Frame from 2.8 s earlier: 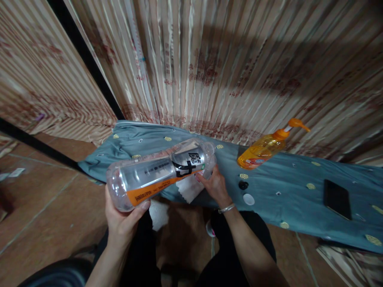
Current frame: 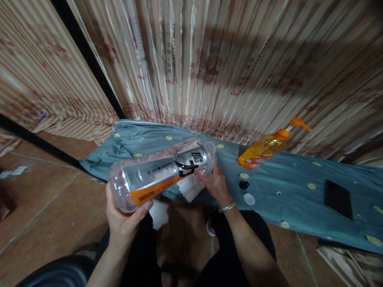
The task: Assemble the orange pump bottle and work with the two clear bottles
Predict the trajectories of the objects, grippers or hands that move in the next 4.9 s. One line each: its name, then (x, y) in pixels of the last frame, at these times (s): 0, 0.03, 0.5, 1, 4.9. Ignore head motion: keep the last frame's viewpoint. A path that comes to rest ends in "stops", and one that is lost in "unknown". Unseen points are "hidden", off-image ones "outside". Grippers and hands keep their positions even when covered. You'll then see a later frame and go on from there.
large clear bottle with silver and orange label: (162, 175) (162, 175) (163, 173) (167, 171) (172, 176)

